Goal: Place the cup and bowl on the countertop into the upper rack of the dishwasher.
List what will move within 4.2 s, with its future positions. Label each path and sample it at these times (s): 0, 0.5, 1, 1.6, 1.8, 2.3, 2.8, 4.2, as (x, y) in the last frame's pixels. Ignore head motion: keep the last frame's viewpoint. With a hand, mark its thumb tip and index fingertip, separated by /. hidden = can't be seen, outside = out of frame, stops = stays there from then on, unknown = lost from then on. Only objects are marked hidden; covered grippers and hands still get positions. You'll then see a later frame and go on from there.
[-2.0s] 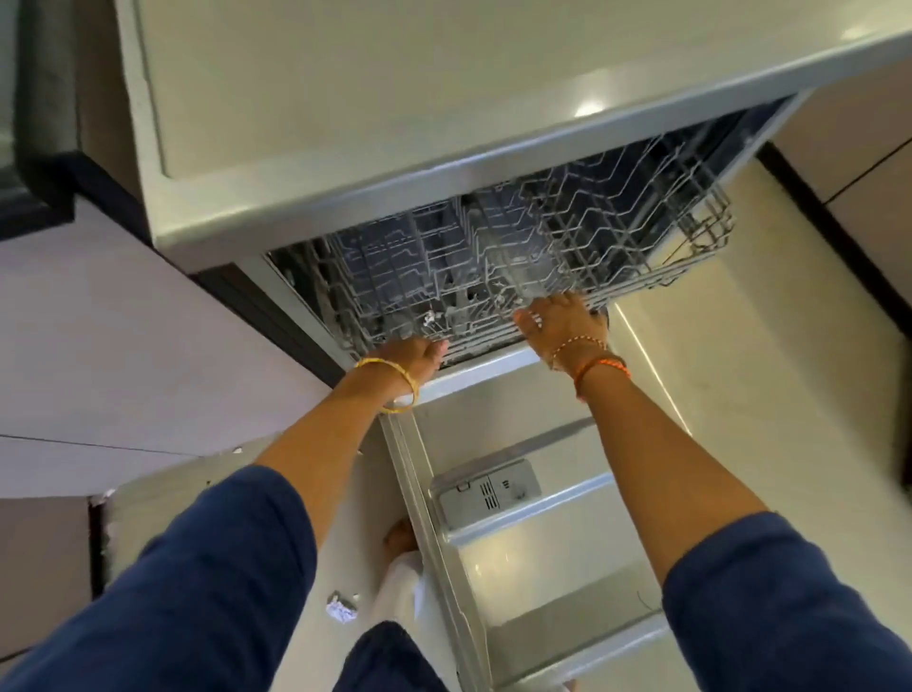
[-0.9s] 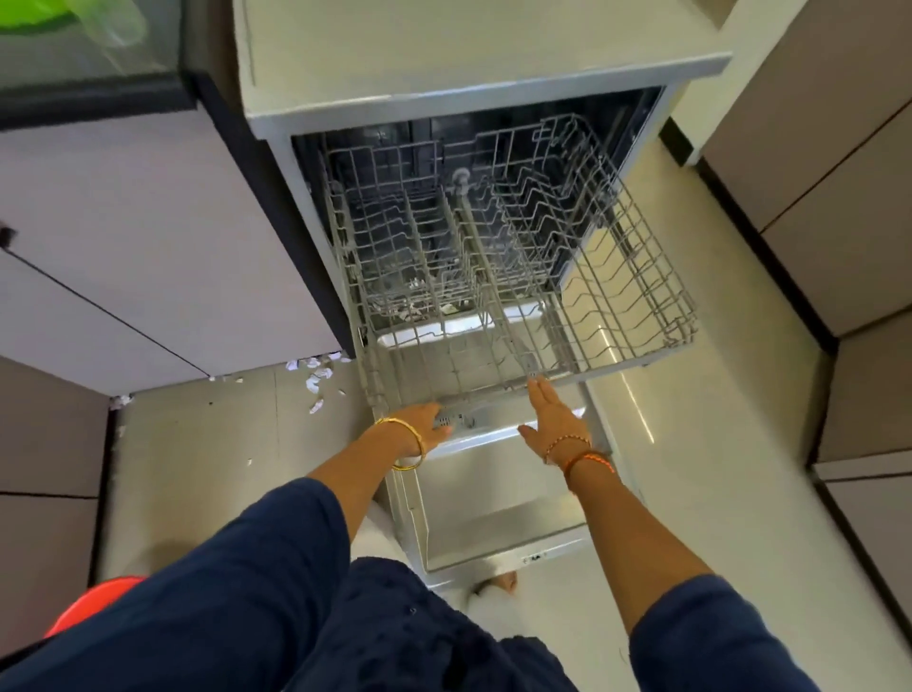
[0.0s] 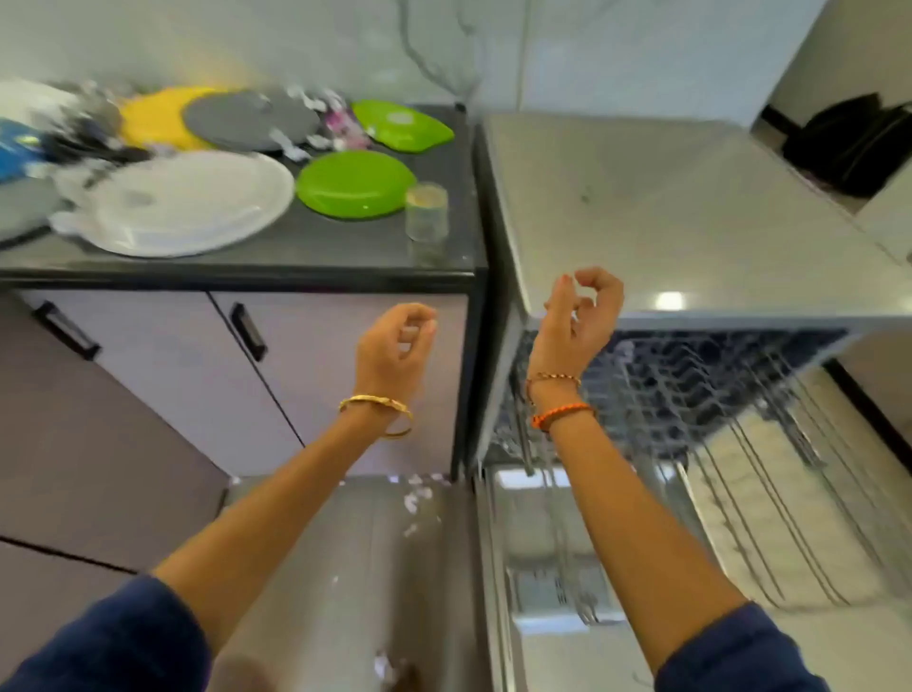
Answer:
small white bowl: hidden hidden (72, 121) (72, 121) (72, 121) (80, 123) (72, 94) (492, 173)
small steel cup with long wire handle: hidden hidden (109, 131) (109, 131) (110, 132) (142, 67) (137, 39) (637, 143)
left hand: (432, 322)/(432, 319) (201, 183)/(186, 184) (90, 168)/(58, 166) outside (17, 105)/(5, 97) (97, 115)/(69, 97) (90, 99)/(41, 62) (520, 135)/(517, 159)
right hand: (568, 271)/(577, 275) (306, 143)/(322, 140) (169, 140)/(185, 133) (78, 140)/(98, 97) (86, 141)/(105, 112) (115, 48)/(165, 65) (109, 37)/(154, 36) (614, 119)/(662, 128)

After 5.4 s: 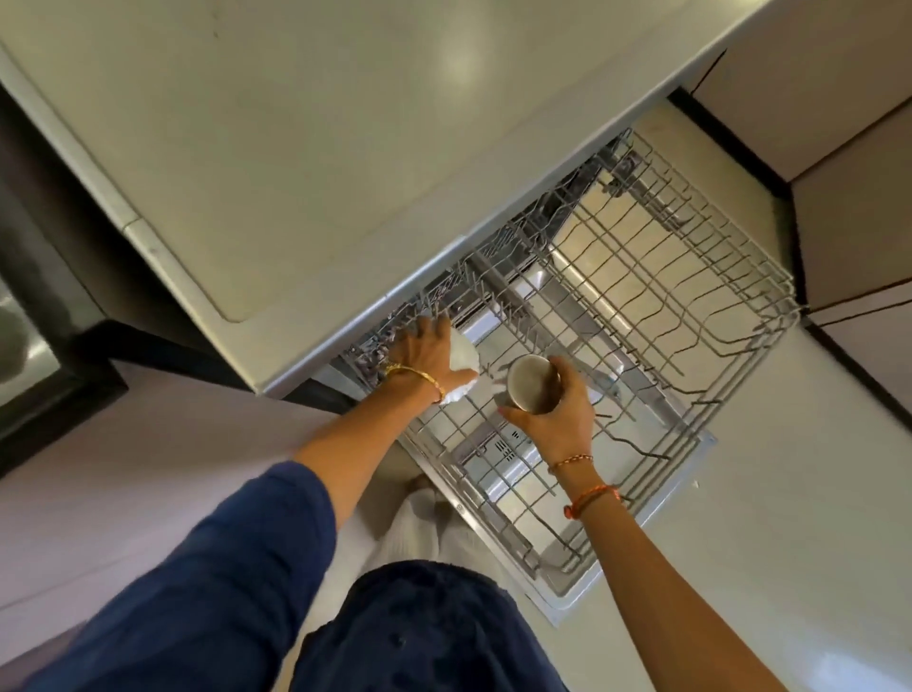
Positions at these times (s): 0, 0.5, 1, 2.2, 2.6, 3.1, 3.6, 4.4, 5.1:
small white bowl: (452, 364) (415, 333) (404, 338) stops
small steel cup with long wire handle: (532, 384) (499, 382) (595, 321) (570, 338) stops
left hand: (471, 375)/(440, 313) (430, 363)/(406, 302) (486, 356)/(478, 304) (518, 361)/(515, 349) outside unknown
right hand: (497, 403)/(548, 355) (476, 407)/(511, 351) (567, 340)/(611, 295) (631, 287)/(658, 290) outside unknown

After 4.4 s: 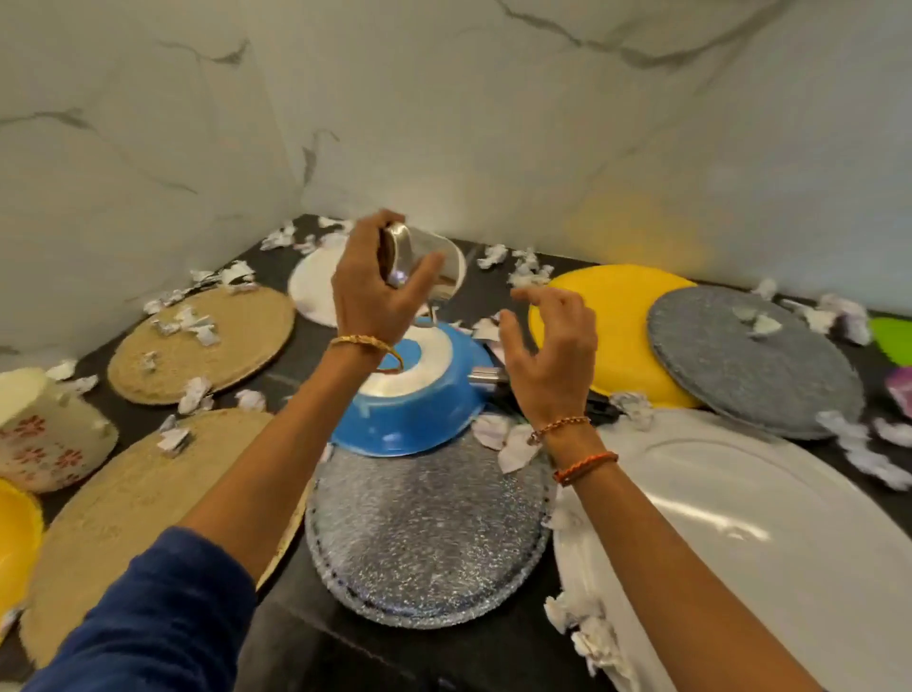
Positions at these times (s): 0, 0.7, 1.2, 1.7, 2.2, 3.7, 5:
small rounded steel cup: (422, 265) outside hidden hidden outside outside outside
left hand: (437, 243)/(396, 223) outside unknown
right hand: (505, 307)/(511, 294) outside unknown

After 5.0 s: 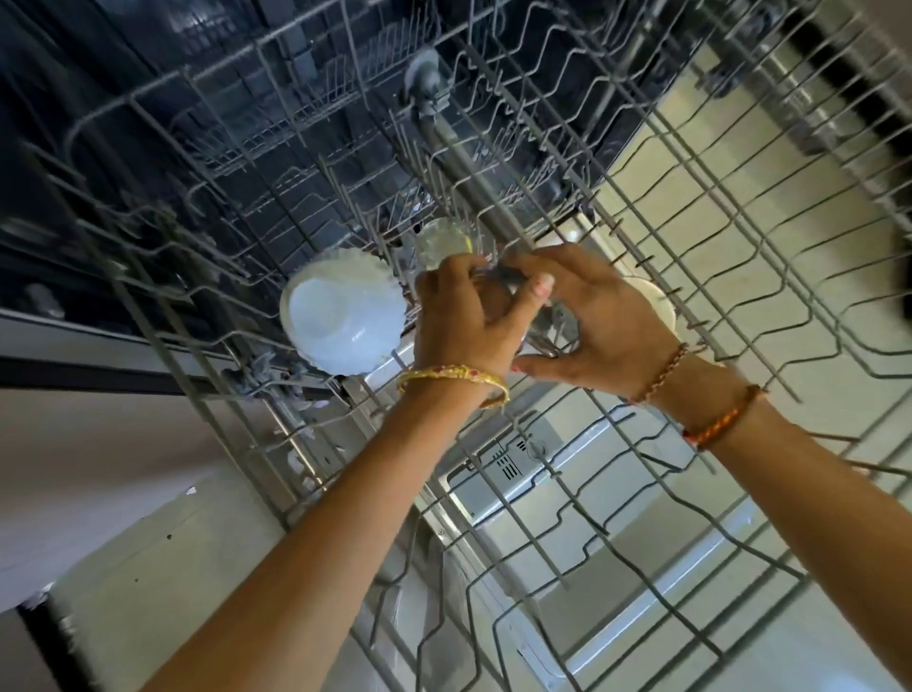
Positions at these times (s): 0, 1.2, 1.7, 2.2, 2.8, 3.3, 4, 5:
small rounded steel cup: (506, 300) (505, 318) stops
left hand: (545, 272)/(486, 258) (469, 246)/(452, 244) (474, 326)/(472, 316) unknown
right hand: (503, 365)/(505, 255) (500, 358)/(527, 271) (549, 326)/(607, 259) unknown

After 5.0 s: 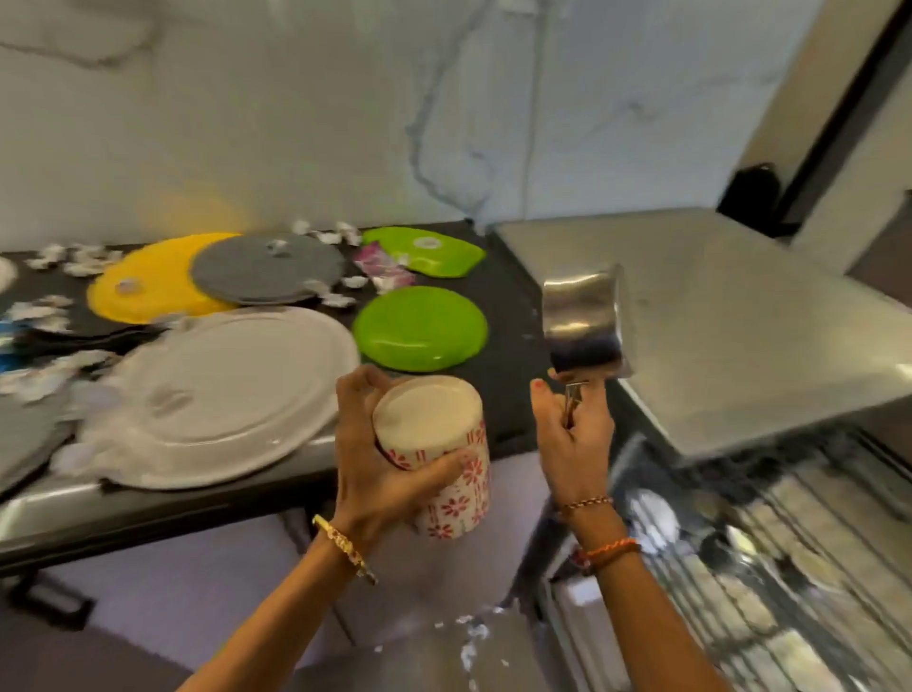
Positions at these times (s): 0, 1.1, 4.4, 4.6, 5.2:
white cup with red flowers: (435, 454) (761, 515) (774, 457) (774, 457) hidden
wide steel measuring cup with handle: (586, 325) (740, 627) (748, 645) (748, 645) hidden
left hand: (476, 449)/(394, 376) (807, 555)/(755, 481) (758, 487)/(739, 473) (821, 479)/(813, 480) (184, 440)/(190, 436)
right hand: (539, 377)/(549, 356) (765, 667)/(779, 666) (784, 495)/(818, 492) (905, 483)/outside (327, 387)/(345, 349)

